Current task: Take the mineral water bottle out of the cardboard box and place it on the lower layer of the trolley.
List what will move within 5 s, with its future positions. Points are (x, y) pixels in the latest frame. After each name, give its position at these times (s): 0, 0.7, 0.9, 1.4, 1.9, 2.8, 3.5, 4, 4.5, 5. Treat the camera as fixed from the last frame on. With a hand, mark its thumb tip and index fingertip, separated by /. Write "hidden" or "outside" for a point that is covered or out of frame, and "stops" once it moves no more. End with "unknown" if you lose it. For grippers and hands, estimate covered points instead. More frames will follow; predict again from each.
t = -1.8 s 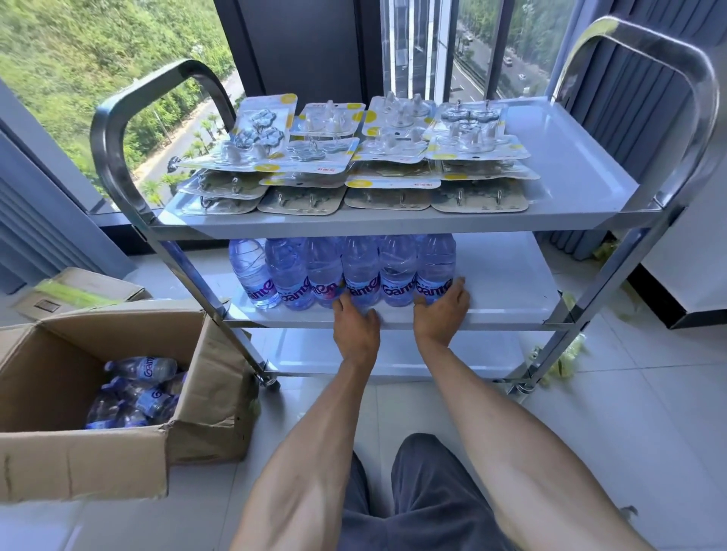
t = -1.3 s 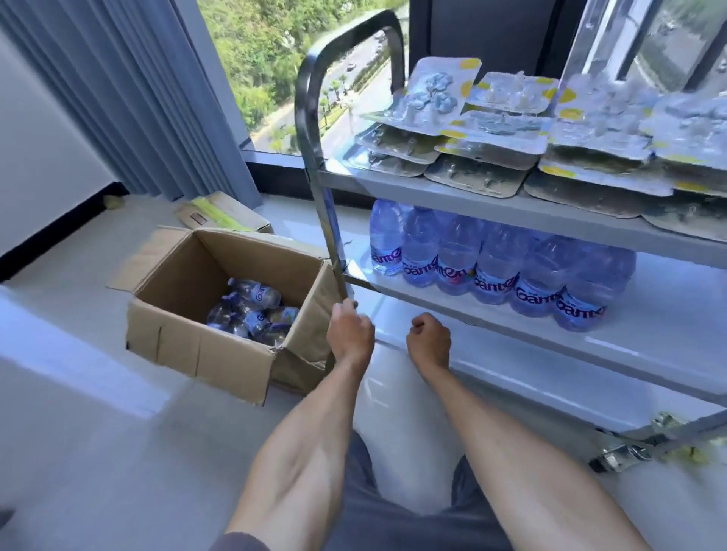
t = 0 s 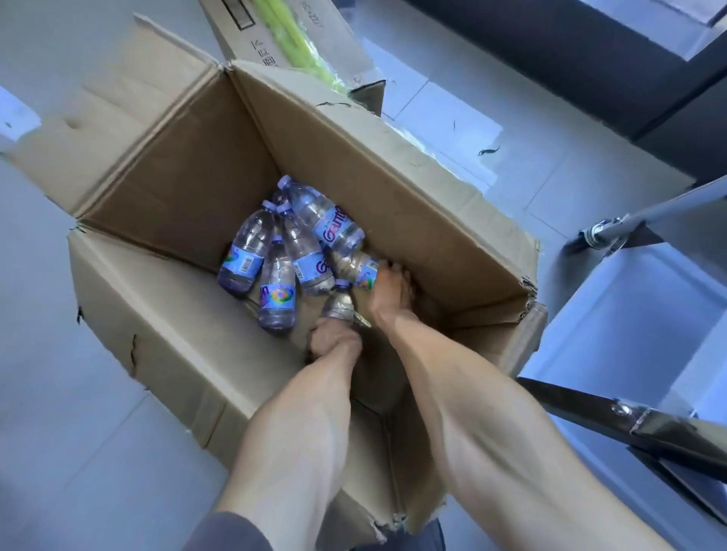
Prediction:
clear water bottle with blue label: (363, 272) (389, 329) (378, 318) (436, 456) outside hidden hidden hidden outside outside
clear water bottle with blue label: (337, 311) (343, 317) (347, 366) hidden hidden hidden hidden hidden hidden hidden
left hand: (338, 334)/(315, 331) (353, 330)/(339, 327) (359, 299)/(357, 307) (390, 426)/(440, 421) outside unknown
right hand: (364, 289)/(380, 270) (380, 323)/(388, 316) (364, 320)/(392, 316) (493, 466)/(485, 429) unknown

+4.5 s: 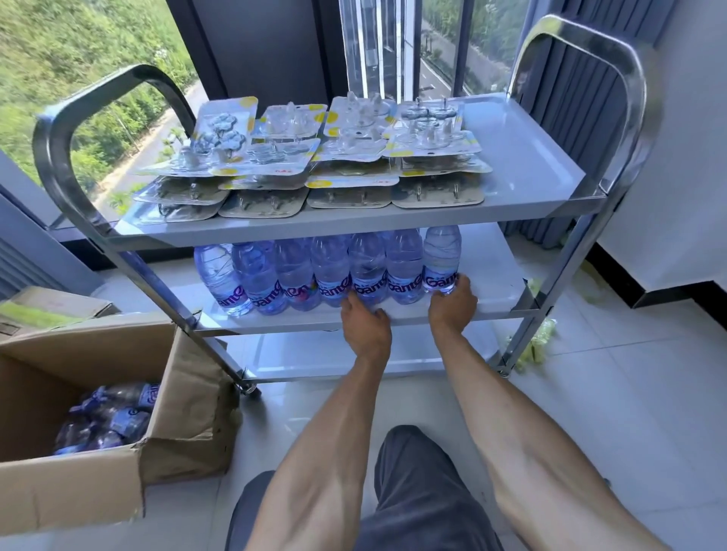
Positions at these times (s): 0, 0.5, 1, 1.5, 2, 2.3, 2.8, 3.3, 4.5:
left hand: (376, 311)/(356, 292) (372, 314)/(356, 294) (370, 299)/(357, 293) (298, 309)/(274, 303) (302, 309)/(289, 295) (308, 295)/(286, 293) (309, 298)/(285, 301) (360, 301)/(354, 308) (256, 356)/(250, 351)
right hand: (440, 294)/(452, 281) (389, 286)/(419, 282) (390, 287)/(422, 283) (393, 306)/(394, 300) (357, 305)/(364, 301) (355, 303)/(362, 301) (394, 305)/(406, 298) (436, 278)/(455, 266) (336, 356)/(335, 344)

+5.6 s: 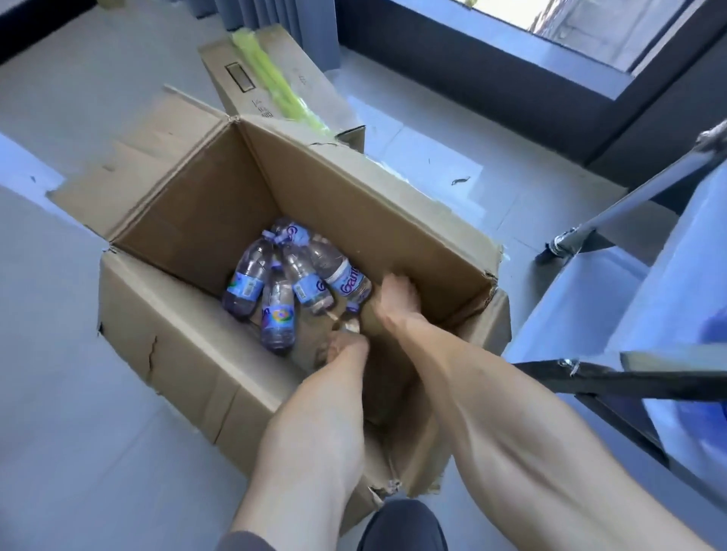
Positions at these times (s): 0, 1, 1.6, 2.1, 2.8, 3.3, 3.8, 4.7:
clear water bottle with blue label: (345, 327) (341, 330) (463, 484) outside hidden hidden hidden outside
left hand: (351, 337)/(336, 339) (359, 343)/(331, 343) (470, 537)/(401, 484) outside unknown
right hand: (381, 292)/(384, 285) (397, 310)/(393, 284) outside outside unknown

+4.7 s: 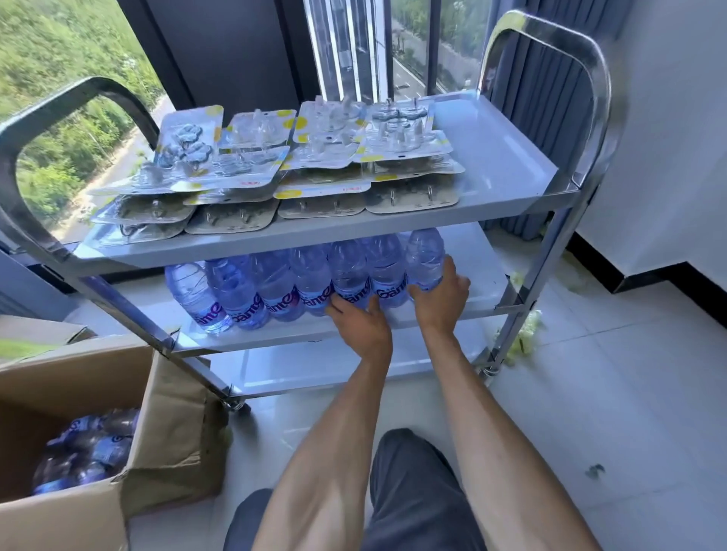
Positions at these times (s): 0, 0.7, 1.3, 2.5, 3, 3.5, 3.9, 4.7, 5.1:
clear water bottle with blue label: (425, 261) (420, 251) (416, 256) hidden hidden hidden hidden (411, 251) (411, 251)
clear water bottle with blue label: (122, 417) (122, 417) (122, 417) (122, 417) (125, 419) (128, 421) (107, 411) (187, 417) (290, 367)
left hand: (375, 294)/(336, 293) (367, 311)/(337, 297) (360, 313)/(338, 294) (85, 431)/(86, 435) unknown
right hand: (410, 288)/(438, 260) (416, 265)/(430, 251) (412, 287)/(436, 262) (126, 395)/(112, 391) (131, 381)/(134, 377) (130, 383)/(133, 380) (112, 387)/(108, 381) (223, 391)/(217, 380) (272, 354)/(296, 342)

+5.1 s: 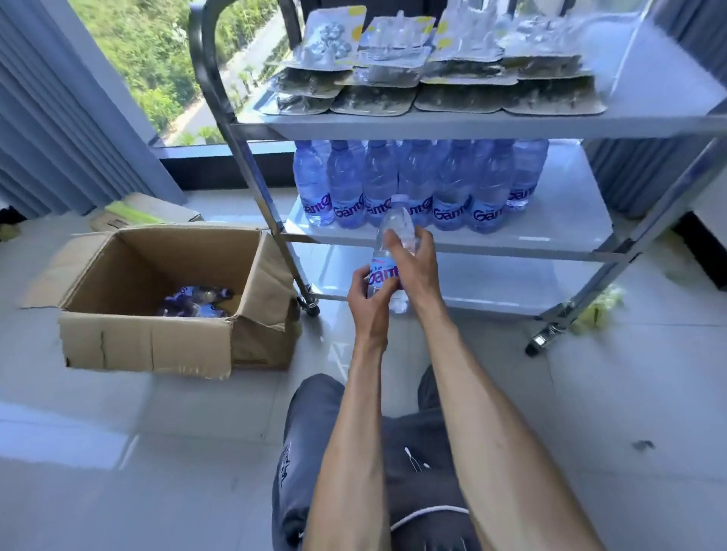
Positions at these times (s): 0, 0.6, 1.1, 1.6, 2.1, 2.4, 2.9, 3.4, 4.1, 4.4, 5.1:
clear water bottle with blue label: (391, 255) (436, 235) (432, 254) (432, 262) (488, 202) (547, 186) (539, 191) (533, 187) stops
left hand: (395, 280)/(387, 272) (409, 245)/(436, 256) (409, 259)/(441, 284) (403, 255)/(442, 277) (451, 234)/(462, 241) (475, 210)/(425, 205) (463, 233)/(438, 214) (461, 232)/(438, 213) (315, 278)/(313, 269) (242, 269)/(240, 259) (206, 292)/(194, 301)
right hand: (387, 230)/(404, 232) (432, 176)/(437, 189) (444, 194)/(431, 207) (432, 195)/(432, 207) (458, 227)/(489, 220) (514, 202)/(551, 196) (523, 220)/(548, 201) (520, 210)/(546, 193) (400, 278)/(403, 264) (317, 264)/(307, 251) (244, 280)/(246, 279)

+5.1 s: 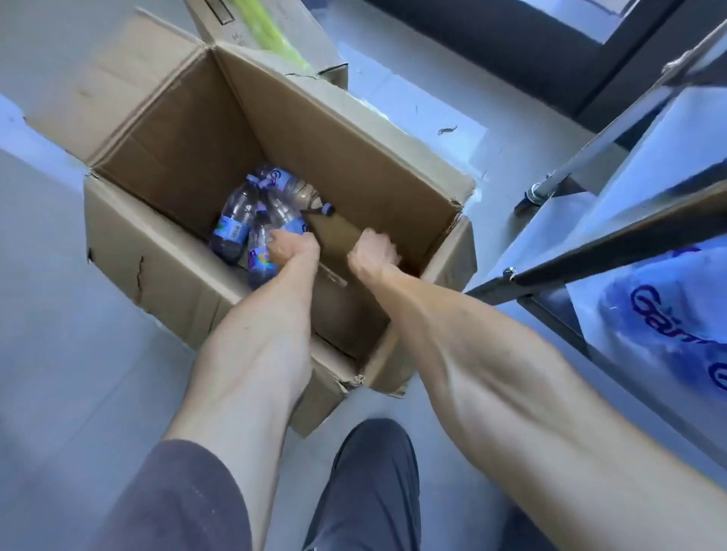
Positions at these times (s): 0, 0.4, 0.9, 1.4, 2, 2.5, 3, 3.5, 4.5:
clear water bottle with colorful label: (261, 248) (258, 238) (266, 237) (270, 240) (316, 269) (318, 216) (453, 495) outside outside
clear water bottle with blue label: (285, 216) (285, 216) (283, 213) (297, 227) (351, 282) (381, 244) outside outside hidden
left hand: (301, 233)/(279, 234) (300, 233)/(263, 232) (293, 240)/(245, 244) (295, 262)/(249, 245) (328, 290)/(320, 287) (335, 264)/(311, 227) outside/(414, 442) outside outside
right hand: (364, 251)/(365, 243) (349, 267)/(352, 264) (286, 223)/(300, 217) (297, 245)/(320, 238) (339, 281)/(351, 278) (376, 244)/(407, 233) (505, 503)/(546, 467) outside unknown

